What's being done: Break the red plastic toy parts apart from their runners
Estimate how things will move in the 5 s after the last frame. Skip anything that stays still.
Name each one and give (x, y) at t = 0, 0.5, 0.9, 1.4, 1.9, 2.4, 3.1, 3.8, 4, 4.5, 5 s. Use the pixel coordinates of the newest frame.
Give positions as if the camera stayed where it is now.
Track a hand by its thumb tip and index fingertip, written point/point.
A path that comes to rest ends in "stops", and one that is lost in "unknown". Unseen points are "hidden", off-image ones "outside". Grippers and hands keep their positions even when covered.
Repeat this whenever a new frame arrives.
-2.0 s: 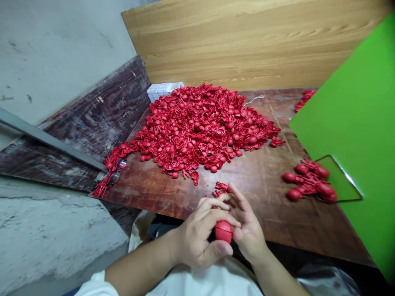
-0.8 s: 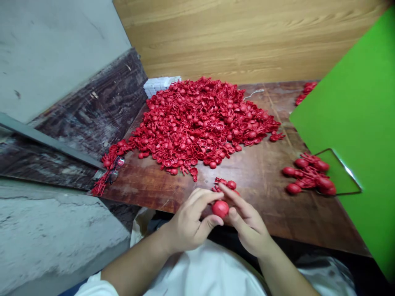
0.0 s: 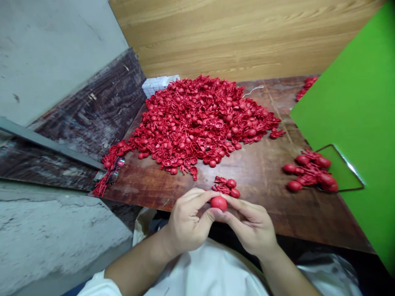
red plastic toy figure with a large round head: (218, 204) (218, 209) (222, 212) (222, 211) (227, 207) (224, 209) (222, 219) (221, 214) (222, 213) (224, 206) (221, 209)
left hand: (219, 212)/(223, 197) (218, 215)/(227, 201) (223, 219)/(228, 201) (220, 216)/(228, 204) (233, 237)/(220, 188) (225, 224)/(225, 199) (225, 228)/(227, 223) (218, 219)/(223, 202) (219, 218)/(224, 201) (219, 227)/(221, 196) (216, 224)/(221, 192)
right hand: (222, 214)/(219, 196) (221, 220)/(219, 200) (226, 217)/(224, 204) (227, 216)/(224, 202) (227, 214)/(227, 199) (225, 219)/(225, 200) (225, 230)/(219, 213) (223, 221)/(217, 204) (219, 228)/(215, 204) (222, 219)/(221, 201) (221, 220)/(218, 194)

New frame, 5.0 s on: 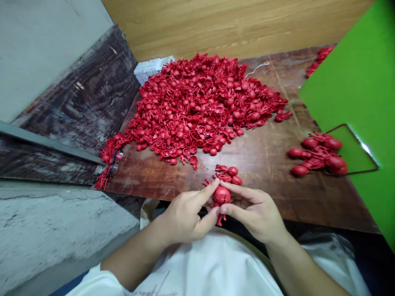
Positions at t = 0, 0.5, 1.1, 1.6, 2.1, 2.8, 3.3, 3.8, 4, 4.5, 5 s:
red plastic toy figure with a large round head: (222, 198) (222, 197) (222, 195) (224, 214) (221, 217) (224, 226) (224, 211) (224, 210) (225, 213) (225, 213) (221, 212)
left hand: (216, 213)/(221, 181) (214, 210)/(226, 181) (214, 212)/(224, 180) (222, 220)/(225, 197) (224, 228)/(227, 202) (236, 252)/(239, 216) (233, 233)/(220, 189) (229, 225)/(227, 200) (230, 228)/(227, 200) (228, 229)/(228, 199) (222, 226)/(223, 199)
right hand: (221, 209)/(219, 183) (218, 207)/(215, 188) (218, 204)/(218, 183) (229, 218)/(223, 177) (230, 234)/(220, 183) (233, 237)/(220, 180) (230, 220)/(228, 200) (226, 214)/(226, 198) (227, 217)/(228, 201) (228, 219)/(228, 201) (226, 221)/(224, 200)

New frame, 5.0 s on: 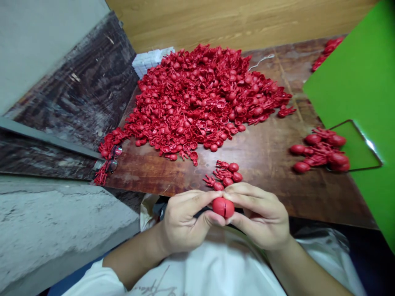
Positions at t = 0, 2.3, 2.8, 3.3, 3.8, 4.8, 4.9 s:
red plastic toy figure with a large round head: (223, 208) (226, 226) (229, 231) (221, 214) (221, 201) (224, 222) (224, 223)
left hand: (224, 222)/(225, 195) (246, 252)/(241, 221) (246, 252)/(245, 231) (237, 240)/(227, 195) (220, 213)/(216, 195) (228, 232)/(212, 235) (227, 232)/(211, 234)
right hand: (227, 217)/(226, 197) (221, 283)/(215, 185) (224, 259)/(211, 201) (232, 220)/(230, 179) (232, 211)/(230, 189) (229, 226)/(222, 211) (229, 226)/(221, 212)

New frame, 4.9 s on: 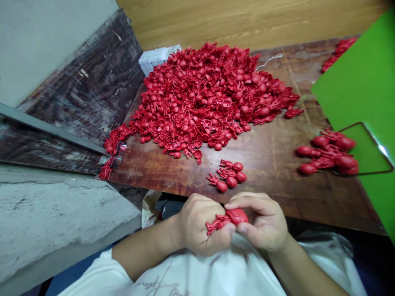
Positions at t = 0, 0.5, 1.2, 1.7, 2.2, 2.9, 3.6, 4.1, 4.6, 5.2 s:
red plastic toy figure with a large round head: (230, 220) (224, 206) (231, 219) (231, 220) (237, 221) (220, 206) (221, 206) (235, 219) (227, 217) (230, 223)
left hand: (232, 228)/(216, 231) (238, 229)/(221, 198) (237, 230)/(237, 225) (241, 236)/(237, 226) (255, 242)/(247, 221) (228, 220)/(226, 206) (225, 225)/(234, 207) (260, 268)/(245, 207) (248, 252)/(225, 215) (248, 244)/(234, 228)
right hand: (234, 223)/(227, 209) (234, 218)/(231, 196) (217, 248)/(212, 194) (217, 235)/(209, 204) (235, 272)/(220, 192) (230, 219)/(211, 186) (220, 213)/(195, 189) (228, 222)/(206, 201) (213, 218)/(212, 216) (214, 223)/(214, 221)

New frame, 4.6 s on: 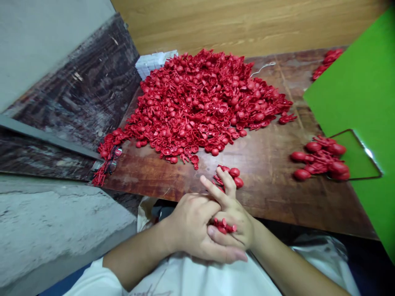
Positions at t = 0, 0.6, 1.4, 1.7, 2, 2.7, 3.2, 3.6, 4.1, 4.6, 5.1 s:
red plastic toy figure with a large round head: (223, 227) (227, 233) (227, 234) (227, 225) (224, 227) (228, 221) (224, 197) (228, 212) (230, 219) (235, 215) (235, 222)
left hand: (246, 265)/(222, 225) (246, 257)/(231, 239) (240, 247)/(227, 237) (251, 284)/(221, 226) (245, 288)/(213, 225) (236, 232)/(223, 214) (217, 204)/(215, 197) (222, 217)/(219, 218) (224, 226)/(207, 229) (228, 228)/(220, 222) (226, 231)/(217, 234)
right hand: (210, 228)/(208, 225) (211, 234)/(210, 232) (211, 231)/(202, 229) (210, 229)/(204, 226) (232, 249)/(201, 222) (211, 241)/(216, 226) (223, 209)/(221, 194) (228, 218)/(225, 201) (229, 225)/(223, 218) (232, 221)/(228, 210) (230, 226)/(227, 222)

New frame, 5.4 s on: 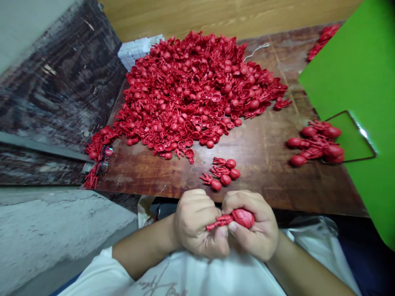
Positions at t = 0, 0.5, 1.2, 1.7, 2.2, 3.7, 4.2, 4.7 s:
red plastic toy figure with a large round head: (235, 219) (234, 219) (223, 187) (223, 180) (224, 176) (217, 166) stops
left hand: (225, 228)/(220, 230) (225, 229)/(218, 230) (216, 193)/(214, 198) (215, 184)/(218, 179) (196, 162)/(192, 157) (193, 163)/(187, 153) stops
right hand: (229, 224)/(227, 222) (229, 222)/(226, 220) (232, 191)/(223, 178) (230, 187)/(224, 174) (228, 182)/(228, 172) (226, 125)/(230, 131) (214, 132)/(218, 131) (223, 127)/(225, 121)

